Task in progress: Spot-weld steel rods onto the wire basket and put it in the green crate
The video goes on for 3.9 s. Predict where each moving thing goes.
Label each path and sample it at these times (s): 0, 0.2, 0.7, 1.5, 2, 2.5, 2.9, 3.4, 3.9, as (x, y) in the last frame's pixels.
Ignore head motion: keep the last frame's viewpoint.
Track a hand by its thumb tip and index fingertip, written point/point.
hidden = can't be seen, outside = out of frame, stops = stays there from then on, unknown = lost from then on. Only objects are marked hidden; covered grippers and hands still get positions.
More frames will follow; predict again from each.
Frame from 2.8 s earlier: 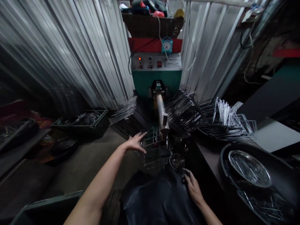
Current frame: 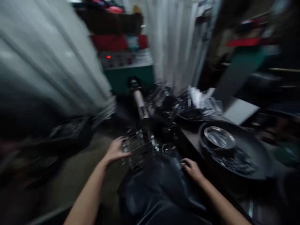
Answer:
steel wire basket: hidden (138, 150) (147, 150) (148, 150) (147, 146) (148, 144) (148, 142) stops
right hand: (181, 165)/(179, 165) (161, 159)/(159, 156) (152, 156)/(147, 153) (153, 156)/(148, 154) (151, 152)/(147, 152) (152, 149)/(147, 150) (152, 146)/(147, 147) (150, 143)/(146, 144) (151, 142)/(147, 143)

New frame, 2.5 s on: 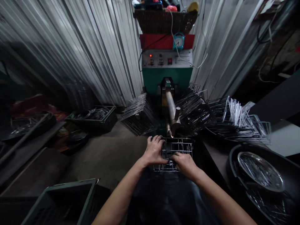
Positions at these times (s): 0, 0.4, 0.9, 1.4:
left hand: (166, 162)/(166, 142) (167, 159)/(166, 139) (168, 154)/(166, 137) (168, 154)/(167, 137)
right hand: (177, 161)/(171, 160) (178, 158)/(171, 157) (176, 154)/(171, 153) (177, 153)/(173, 152)

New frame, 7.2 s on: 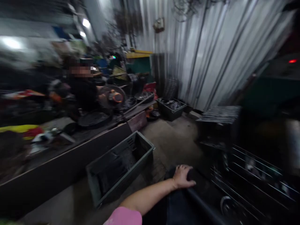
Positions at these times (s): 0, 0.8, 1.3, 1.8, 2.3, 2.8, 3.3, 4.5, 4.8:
steel wire basket: (255, 184) (253, 185) (239, 210) (218, 188) (220, 189) (219, 183) (218, 181) (227, 175) (227, 179)
short steel rod: hidden hidden hidden hidden outside (257, 217) (255, 216) (263, 198) (266, 196)
left hand: (196, 185)/(193, 168) (234, 175)/(229, 154) (228, 206)/(237, 176) (235, 218)/(249, 191) (238, 220)/(253, 197) (234, 209)/(250, 189) (229, 204)/(249, 185) (243, 191)/(258, 175) (243, 189)/(256, 173)

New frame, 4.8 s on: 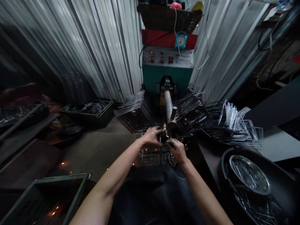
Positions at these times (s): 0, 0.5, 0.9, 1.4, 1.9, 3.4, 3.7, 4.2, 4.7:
steel wire basket: (152, 148) (154, 149) (155, 144) (156, 143) (156, 141) (154, 161) (166, 164) (171, 163) (169, 157)
left hand: (161, 147)/(164, 131) (161, 147)/(163, 131) (161, 142)/(164, 128) (163, 140)/(164, 126) (149, 143)/(148, 127) (142, 167)/(141, 147) (157, 172)/(157, 150) (165, 172)/(166, 151) (161, 164)/(163, 145)
right hand: (168, 144)/(166, 145) (169, 150)/(168, 146) (182, 175)/(180, 170) (191, 170)/(189, 167) unknown

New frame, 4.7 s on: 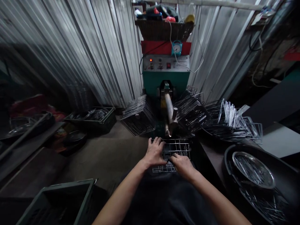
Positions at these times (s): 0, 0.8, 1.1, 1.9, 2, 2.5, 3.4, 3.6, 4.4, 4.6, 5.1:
steel wire basket: (172, 155) (173, 150) (173, 149) (170, 139) (170, 139) (169, 139) (170, 156) (160, 156) (153, 156) (153, 154) (153, 148)
short steel rod: hidden hidden hidden hidden hidden hidden hidden hidden (171, 157) (170, 157) (170, 150)
left hand: (166, 162)/(166, 144) (166, 155)/(167, 138) (167, 152)/(167, 137) (167, 139)/(165, 127) (168, 139)/(165, 127) (159, 141)/(150, 127) (166, 167)/(161, 143) (169, 168)/(169, 143) (165, 165)/(168, 144) (164, 164)/(167, 142) (163, 155)/(166, 137)
right hand: (174, 161)/(170, 161) (175, 154)/(171, 154) (176, 152)/(171, 151) (177, 138)/(174, 137) (176, 136)/(174, 136) (199, 167)/(198, 165) (184, 174)/(184, 169) (182, 164)/(184, 162) (172, 163)/(167, 157) (173, 162)/(167, 157) (172, 153)/(168, 152)

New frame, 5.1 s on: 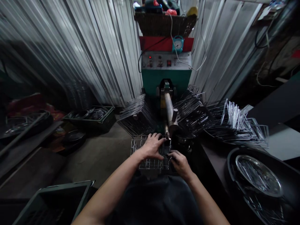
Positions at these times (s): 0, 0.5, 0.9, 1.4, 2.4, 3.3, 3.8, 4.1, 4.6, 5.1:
steel wire basket: (151, 152) (153, 151) (155, 150) (154, 146) (159, 145) (159, 147) (158, 157) (157, 159) (158, 156) (167, 161)
short steel rod: (170, 154) (170, 150) (171, 146) hidden hidden hidden hidden hidden hidden hidden
left hand: (162, 160)/(166, 139) (163, 155)/(166, 137) (164, 151)/(166, 134) (166, 150)/(167, 132) (166, 144)/(166, 128) (151, 147)/(149, 133) (147, 160)/(146, 143) (147, 162)/(146, 144) (148, 163)/(147, 144) (161, 172)/(159, 149)
right hand: (171, 158)/(167, 156) (173, 154)/(168, 152) (173, 149)/(168, 148) (177, 159)/(175, 152) (220, 185)/(217, 181) unknown

